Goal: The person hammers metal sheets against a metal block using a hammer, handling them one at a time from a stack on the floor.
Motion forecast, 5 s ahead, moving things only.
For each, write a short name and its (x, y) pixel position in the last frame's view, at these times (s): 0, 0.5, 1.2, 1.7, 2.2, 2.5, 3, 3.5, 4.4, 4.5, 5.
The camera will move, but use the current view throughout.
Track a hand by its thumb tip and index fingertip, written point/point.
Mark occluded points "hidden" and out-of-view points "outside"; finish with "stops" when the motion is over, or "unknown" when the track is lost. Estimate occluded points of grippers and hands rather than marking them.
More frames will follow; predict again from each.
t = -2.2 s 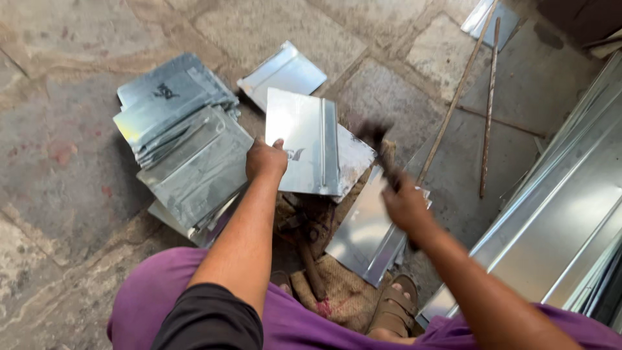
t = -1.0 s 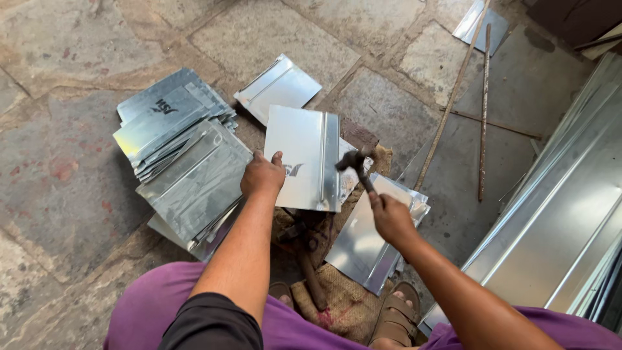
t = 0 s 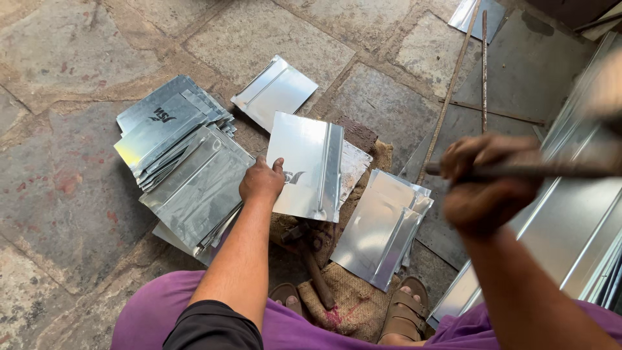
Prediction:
ball-peen hammer: (554, 170) (469, 97) (563, 114) (409, 128) (374, 176) (506, 91) (393, 125) (375, 172) (413, 101) (438, 89) (408, 103)
ribbed metal sheet with logo: (305, 166) (304, 170) (306, 174) (305, 180) (303, 180) (302, 183) (303, 189) stops
left hand: (281, 161)/(264, 164) (279, 162)/(263, 167) (282, 164)/(264, 169) (284, 169)/(261, 166) (283, 171)/(260, 162) (282, 176)/(261, 170) (283, 179)/(262, 173) (281, 179)/(263, 170) (290, 190)/(269, 159) stops
right hand: (472, 181)/(451, 164) (451, 150)/(441, 152) (495, 152)/(483, 149) (414, 154)/(411, 163) (380, 185)/(382, 194) (466, 146)/(451, 148) (403, 154)/(399, 165) (380, 181)/(383, 190) (416, 137)/(412, 147) (432, 132)/(422, 134) (414, 138)/(406, 146)

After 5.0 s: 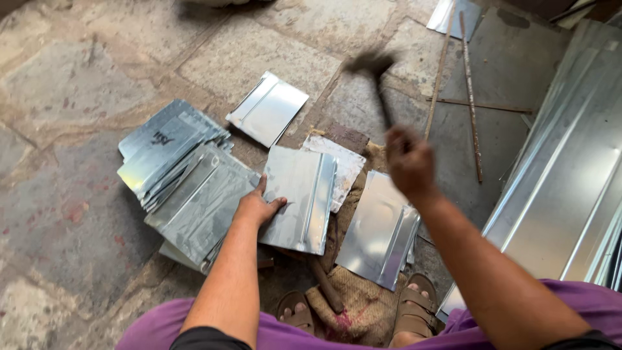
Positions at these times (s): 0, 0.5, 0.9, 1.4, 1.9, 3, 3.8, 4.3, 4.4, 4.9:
ball-peen hammer: (383, 102) (368, 145) (399, 132) (421, 83) (387, 87) (361, 158) (383, 102) (368, 161) (372, 128) (360, 167)
right hand: (393, 135)/(387, 143) (379, 160)/(377, 161) (391, 152)/(385, 156) (410, 133)/(400, 129) (394, 133)/(390, 133) (369, 172)/(368, 168) (397, 143)/(394, 136) (376, 178)/(375, 170) (386, 159)/(382, 153) (367, 181)/(370, 176)

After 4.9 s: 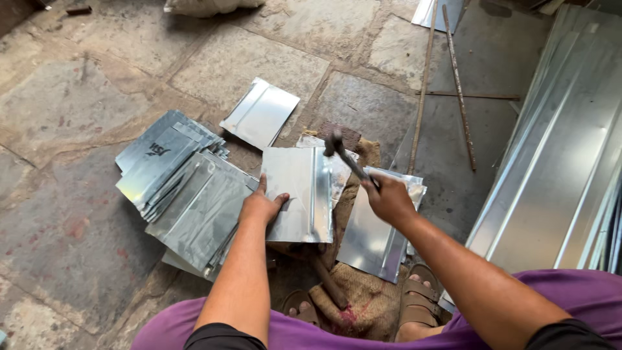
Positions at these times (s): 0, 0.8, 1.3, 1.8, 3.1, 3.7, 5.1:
ball-peen hammer: (355, 167) (362, 117) (348, 165) (351, 175) (352, 177) (351, 182) (356, 163)
ribbed metal sheet with logo: (297, 194) (294, 190) (293, 188) (292, 187) (294, 190) (294, 188) (294, 180)
left hand: (289, 195)/(262, 173) (285, 193)/(257, 170) (283, 192)/(254, 172) (282, 190)/(253, 170) (282, 191)/(253, 173) (285, 191)/(255, 174) (283, 183)/(252, 171)
right hand: (362, 180)/(364, 175) (378, 150)/(376, 147) (358, 182)/(359, 180) (360, 184)/(360, 171) (358, 188)/(358, 184) (361, 196)/(364, 188) (363, 185)/(363, 177)

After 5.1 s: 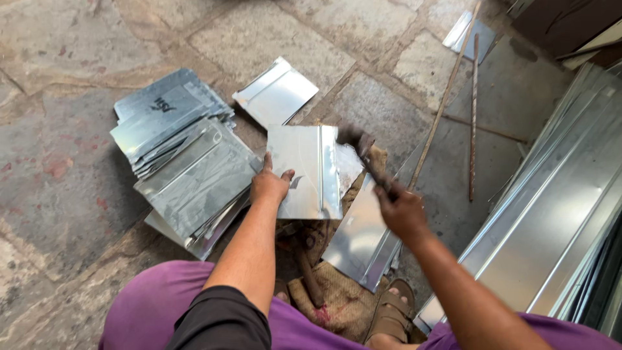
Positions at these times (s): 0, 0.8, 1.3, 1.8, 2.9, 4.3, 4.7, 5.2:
ball-peen hammer: (374, 168) (413, 118) (376, 167) (366, 194) (434, 139) (372, 194) (434, 129) (384, 171)
left hand: (293, 173)/(264, 154) (292, 175)/(263, 156) (289, 175)/(261, 156) (286, 173)/(256, 157) (281, 169)/(257, 172) stops
right hand: (377, 191)/(378, 183) (408, 163)/(410, 156) (380, 192)/(383, 183) (374, 207)/(376, 196) (409, 174)/(412, 159) (380, 206)/(380, 195) (419, 184)/(421, 171) (392, 197)/(391, 188)

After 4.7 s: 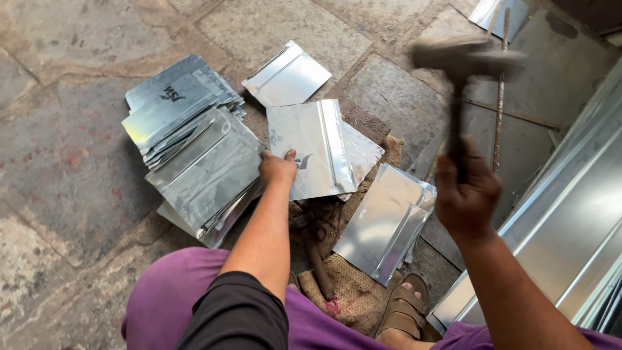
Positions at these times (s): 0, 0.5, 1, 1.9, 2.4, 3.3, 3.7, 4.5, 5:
ball-peen hammer: (457, 112) (401, 156) (386, 178) (416, 142) (389, 179) (562, 149) (504, 151) (463, 149) (376, 162)
ribbed metal sheet with logo: (310, 150) (310, 152) (308, 151) (304, 144) (303, 142) (352, 127) (324, 152) (306, 138) (306, 137)
left hand: (294, 152)/(266, 156) (293, 153)/(267, 158) (291, 150)/(266, 156) (285, 147)/(263, 154) (284, 146)/(261, 153) (306, 130)/(305, 125) (280, 148)/(274, 158) (295, 145)/(269, 156) (295, 145)/(269, 155)
right hand: (438, 171)/(441, 157) (408, 183)/(408, 174) (395, 200)/(398, 189) (416, 182)/(416, 167) (395, 206)/(394, 199) (534, 152)/(520, 168) (479, 160)/(477, 171) (432, 178)/(444, 163) (382, 190)/(385, 177)

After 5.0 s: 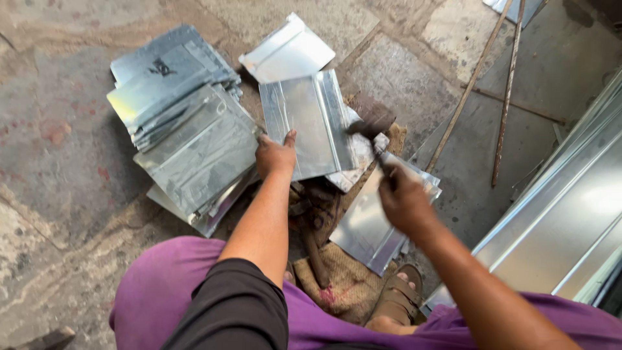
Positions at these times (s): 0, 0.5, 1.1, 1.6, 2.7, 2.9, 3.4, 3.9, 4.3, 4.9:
ball-peen hammer: (380, 156) (364, 180) (367, 185) (368, 188) (369, 184) (368, 171) (367, 184) (437, 189) (470, 126) (451, 116)
ribbed metal sheet with logo: (306, 125) (306, 128) (308, 129) (308, 126) (313, 128) (313, 131) (313, 134) (315, 132) (316, 133) (318, 136)
left hand: (295, 133)/(267, 143) (295, 132)/(266, 142) (295, 132)/(269, 143) (296, 132)/(270, 143) (300, 135)/(275, 147) (301, 136)/(276, 146) (301, 136)/(275, 145) (300, 138)/(275, 149) stops
right hand: (385, 185)/(389, 172) (375, 197)/(377, 185) (374, 204)/(376, 191) (380, 203)/(384, 196) (378, 199)/(381, 190) (379, 196)/(385, 184) (376, 199)/(378, 187) (399, 186)/(404, 182) (429, 158)/(436, 156) (418, 155)/(425, 151)

